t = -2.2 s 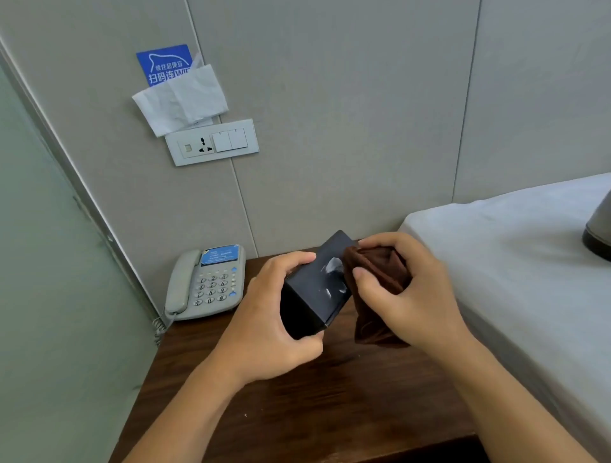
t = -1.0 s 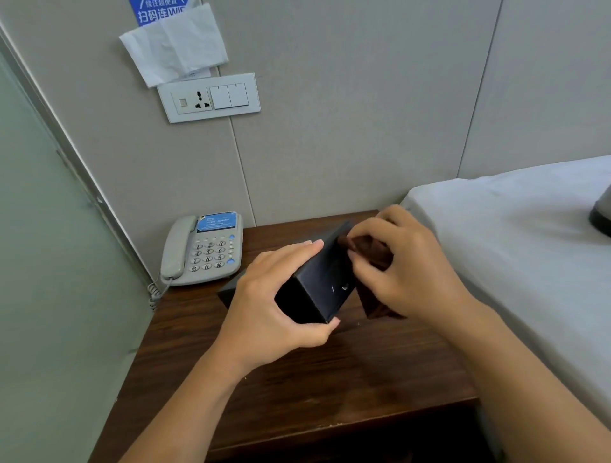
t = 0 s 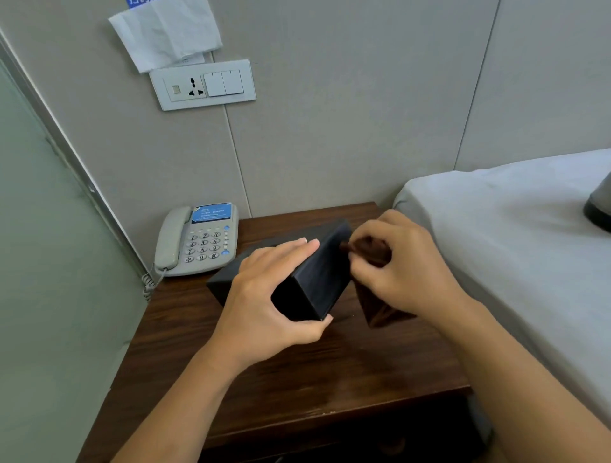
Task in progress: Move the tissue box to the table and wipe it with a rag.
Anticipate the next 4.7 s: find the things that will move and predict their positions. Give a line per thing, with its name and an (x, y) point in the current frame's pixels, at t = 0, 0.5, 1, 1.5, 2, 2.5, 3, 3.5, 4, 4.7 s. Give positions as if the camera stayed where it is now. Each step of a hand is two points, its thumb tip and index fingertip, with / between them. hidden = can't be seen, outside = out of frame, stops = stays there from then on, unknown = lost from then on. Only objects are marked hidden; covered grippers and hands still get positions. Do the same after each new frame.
black tissue box: (304, 275) (304, 273) (323, 262) (286, 263) (294, 271) (291, 272) (289, 275) (286, 276) (284, 271) (284, 277)
brown rag: (374, 269) (380, 256) (421, 260) (349, 281) (370, 261) (306, 274) (303, 276) (303, 269) (286, 277) (302, 276)
left hand: (328, 319)/(310, 240) (329, 324)/(313, 243) (323, 307)/(305, 225) (314, 303)/(311, 216) (310, 329)/(282, 249) (301, 336)/(277, 257) (296, 341)/(278, 258) (297, 330)/(273, 256) (296, 330)/(269, 255) (301, 332)/(279, 261)
right hand: (350, 257)/(348, 247) (360, 238)/(360, 231) (395, 226)/(396, 221) (332, 247)/(328, 232) (342, 243)/(352, 219) (305, 295)/(297, 254) (288, 294)/(297, 256) (299, 285)/(289, 258) (270, 288)/(280, 253) (292, 285)/(285, 269)

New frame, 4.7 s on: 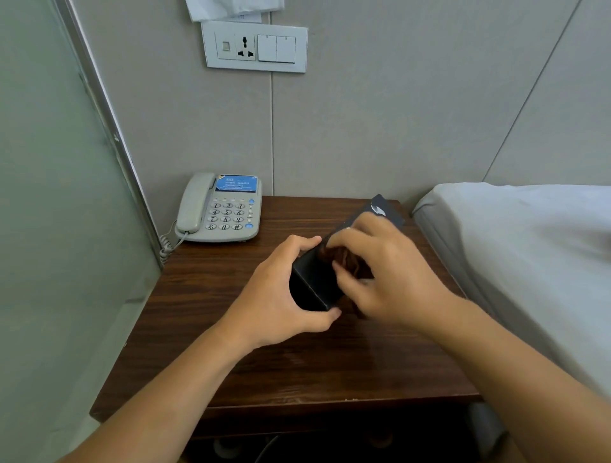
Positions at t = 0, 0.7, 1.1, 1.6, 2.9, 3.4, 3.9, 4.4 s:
black tissue box: (327, 258) (331, 260) (335, 249) (346, 247) (329, 252) (336, 252) (332, 256) (337, 257)
brown rag: (347, 260) (377, 259) (354, 271) (367, 268) (359, 236) (339, 254) (360, 259) (386, 243)
left hand: (338, 316)/(324, 241) (336, 315)/(321, 243) (333, 309)/(316, 236) (346, 313)/(346, 233) (317, 297)/(336, 219) (319, 303)/(335, 233) stops
right hand: (336, 267)/(329, 250) (355, 242)/(358, 232) (341, 279)/(337, 244) (357, 271)/(345, 246) (349, 230)/(353, 215) (328, 261)/(327, 239) (347, 261)/(344, 242) (371, 234)/(372, 219)

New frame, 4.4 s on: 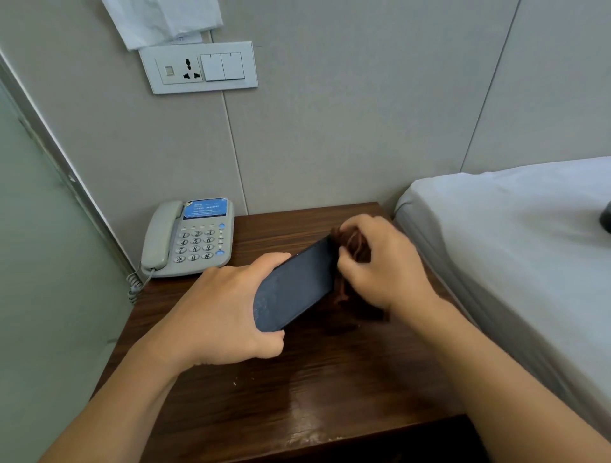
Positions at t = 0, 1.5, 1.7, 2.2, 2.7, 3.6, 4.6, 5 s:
black tissue box: (301, 284) (321, 286) (315, 284) (322, 278) (330, 278) (301, 281) (296, 282) (286, 278)
brown rag: (355, 258) (401, 280) (399, 276) (415, 263) (406, 265) (379, 264) (356, 322) (338, 312)
left hand: (286, 338)/(298, 255) (292, 335)/(314, 259) (323, 319)/(330, 234) (317, 327)/(314, 237) (364, 337)/(348, 232) (326, 335)/(301, 231) (311, 339)/(295, 235) (308, 342)/(298, 235)
right hand: (338, 251)/(338, 234) (384, 253)/(378, 243) (378, 250)/(376, 236) (399, 233)/(402, 214) (385, 235)/(394, 217) (362, 238)/(364, 217) (328, 300)/(323, 274) (307, 305)/(300, 279)

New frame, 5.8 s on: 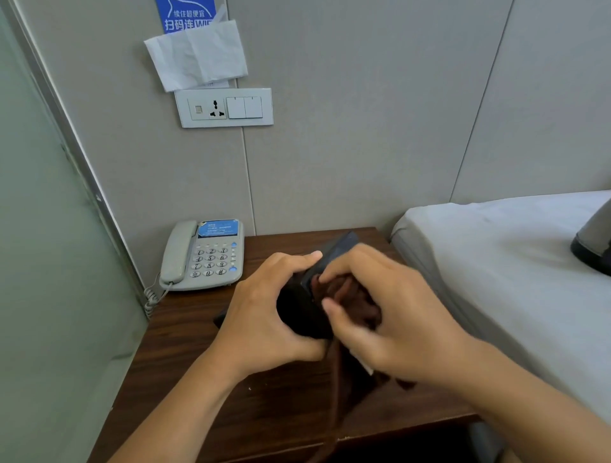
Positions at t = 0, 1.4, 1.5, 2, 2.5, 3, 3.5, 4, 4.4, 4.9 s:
black tissue box: (304, 291) (306, 292) (310, 295) (305, 291) (303, 283) (305, 291) (315, 294) (322, 291) (331, 287) (293, 309)
brown rag: (353, 315) (350, 245) (354, 250) (343, 258) (345, 299) (355, 278) (368, 251) (385, 243) (419, 255) (326, 299)
left hand: (327, 343)/(322, 254) (329, 334)/(314, 250) (333, 339)/(321, 256) (330, 332)/(315, 256) (333, 335)/(320, 250) (337, 335)/(327, 258) (338, 342)/(327, 258) (334, 339)/(318, 253) (329, 332)/(320, 257) (298, 363)/(304, 279)
right hand: (326, 303)/(325, 282) (329, 256)/(334, 237) (344, 246)/(338, 238) (332, 259)/(326, 237) (331, 309)/(324, 284) (336, 277)/(338, 258) (352, 249)/(359, 240) (368, 232)/(376, 232) (401, 239)/(402, 237) (307, 301)/(310, 279)

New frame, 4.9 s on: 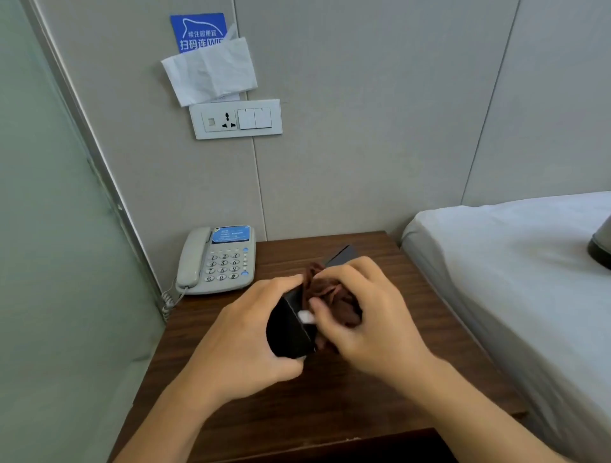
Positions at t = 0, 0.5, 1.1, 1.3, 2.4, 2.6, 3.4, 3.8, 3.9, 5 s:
black tissue box: (301, 310) (302, 294) (324, 310) (317, 309) (293, 312) (297, 309) (297, 301) (298, 312) (298, 302) (291, 304)
brown rag: (332, 301) (375, 267) (392, 293) (349, 291) (308, 272) (299, 284) (290, 316) (282, 282) (285, 309) (288, 318)
left hand: (306, 363)/(311, 281) (305, 350)/(281, 282) (311, 346)/(286, 286) (310, 340)/(286, 283) (307, 357)/(261, 285) (304, 357)/(262, 287) (303, 356)/(264, 295) (302, 355)/(264, 294) (301, 355)/(265, 296) (302, 360)/(256, 297)
right hand: (314, 303)/(317, 281) (363, 245)/(366, 238) (381, 271)/(383, 260) (330, 300)/(348, 268) (309, 293)/(301, 249) (294, 291)/(290, 265) (281, 318)/(281, 312) (271, 289)/(271, 273) (274, 319)/(271, 303) (278, 333)/(281, 323)

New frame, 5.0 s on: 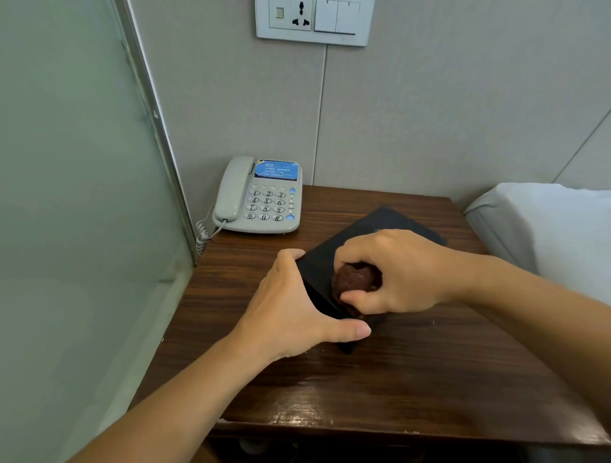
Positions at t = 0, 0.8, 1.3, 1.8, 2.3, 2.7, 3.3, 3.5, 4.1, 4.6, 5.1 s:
black tissue box: (358, 265) (363, 275) (375, 267) (381, 267) (373, 268) (375, 272) (375, 270) (371, 275) (381, 258) (368, 269) (376, 260)
brown rag: (355, 283) (369, 222) (404, 208) (399, 224) (390, 230) (374, 224) (386, 258) (403, 234) (357, 302) (435, 247) (447, 253)
left hand: (369, 336)/(311, 248) (371, 330)/(317, 253) (376, 333)/(321, 260) (393, 318)/(344, 253) (392, 316)/(345, 252) (395, 315)/(346, 255) (387, 330)/(347, 239) (352, 348)/(336, 228) (349, 351)/(336, 230) (362, 318)/(317, 248) (362, 311)/(323, 256)
right hand: (341, 298)/(345, 286) (351, 227)/(368, 225) (391, 211)/(407, 211) (383, 230)/(392, 223) (375, 236)/(388, 231) (359, 228)/(369, 223) (371, 260)/(376, 249) (387, 232)/(398, 224) (342, 307)/(348, 288) (411, 240)/(423, 206) (430, 238)/(444, 201)

